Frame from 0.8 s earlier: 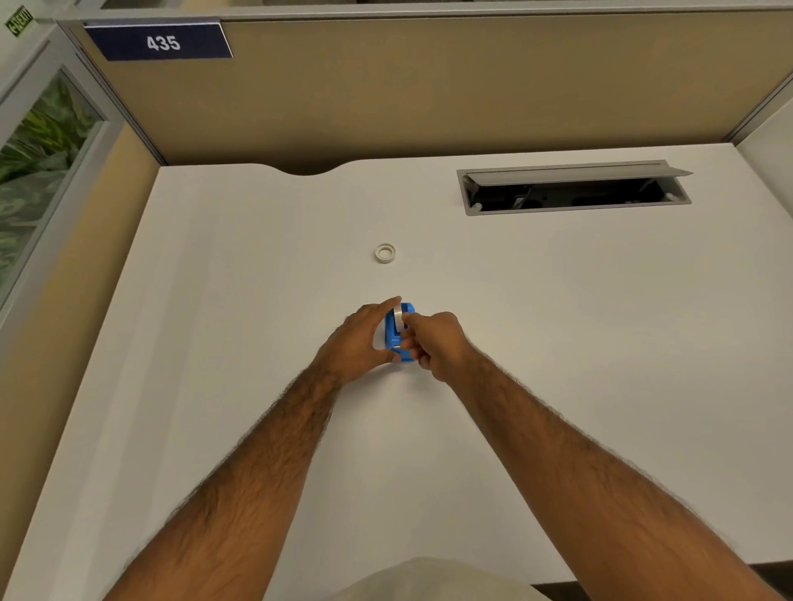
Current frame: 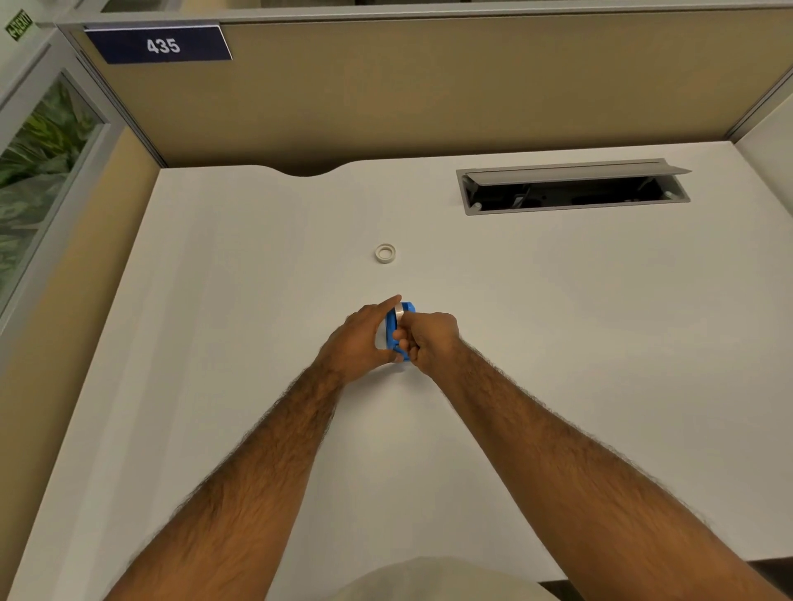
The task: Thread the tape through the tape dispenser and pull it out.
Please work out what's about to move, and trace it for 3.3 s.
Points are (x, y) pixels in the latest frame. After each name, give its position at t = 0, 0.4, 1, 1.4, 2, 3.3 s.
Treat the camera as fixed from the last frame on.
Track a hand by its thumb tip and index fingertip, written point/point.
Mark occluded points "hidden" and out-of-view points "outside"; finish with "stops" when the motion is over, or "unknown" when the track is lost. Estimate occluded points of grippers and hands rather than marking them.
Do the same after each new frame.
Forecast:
right hand: (404, 326)/(403, 325) (409, 335)/(404, 334) (412, 346)/(402, 353) (411, 351)/(400, 358) (414, 346)/(411, 355) (415, 354)/(422, 355)

